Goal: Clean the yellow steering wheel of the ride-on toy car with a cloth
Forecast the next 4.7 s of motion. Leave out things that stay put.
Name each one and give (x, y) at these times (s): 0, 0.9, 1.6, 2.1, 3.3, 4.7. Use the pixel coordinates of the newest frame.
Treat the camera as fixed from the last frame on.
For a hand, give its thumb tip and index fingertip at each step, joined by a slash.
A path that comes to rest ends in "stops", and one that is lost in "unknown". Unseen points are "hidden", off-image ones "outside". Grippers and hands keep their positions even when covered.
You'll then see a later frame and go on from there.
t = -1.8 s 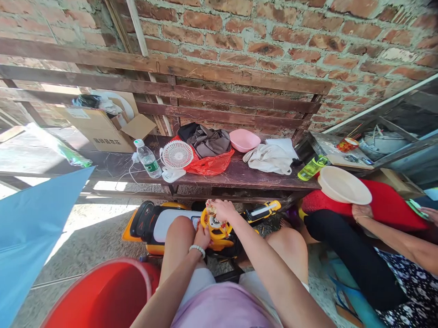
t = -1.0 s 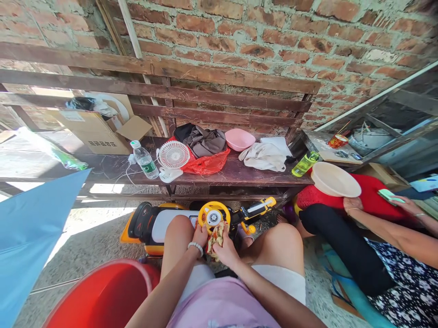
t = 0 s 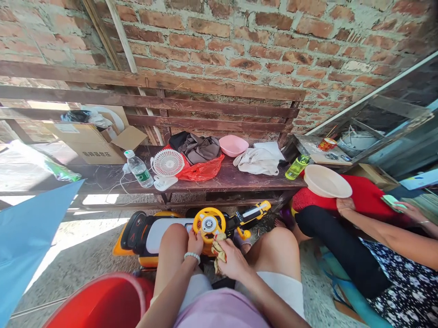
yellow patterned cloth: (219, 250) (264, 205) (261, 215) (255, 230) (261, 221) (244, 220)
left hand: (202, 228)/(196, 223) (210, 234)/(209, 220) (209, 224)/(207, 214) stops
right hand: (222, 261)/(214, 245) (265, 216)/(258, 201) (261, 222)/(263, 205) (258, 230)/(249, 217) (263, 220)/(255, 211) (243, 216)/(241, 217)

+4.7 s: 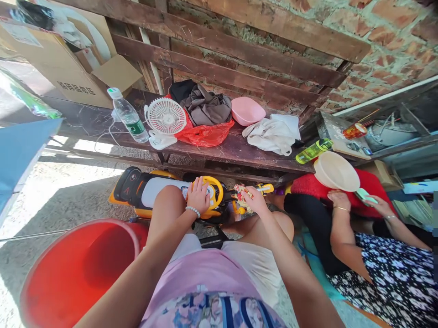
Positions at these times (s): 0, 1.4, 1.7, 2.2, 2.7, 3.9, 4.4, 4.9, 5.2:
yellow patterned cloth: (242, 196) hidden (246, 204) (227, 226) (228, 194) hidden (217, 215) (220, 221) (209, 222)

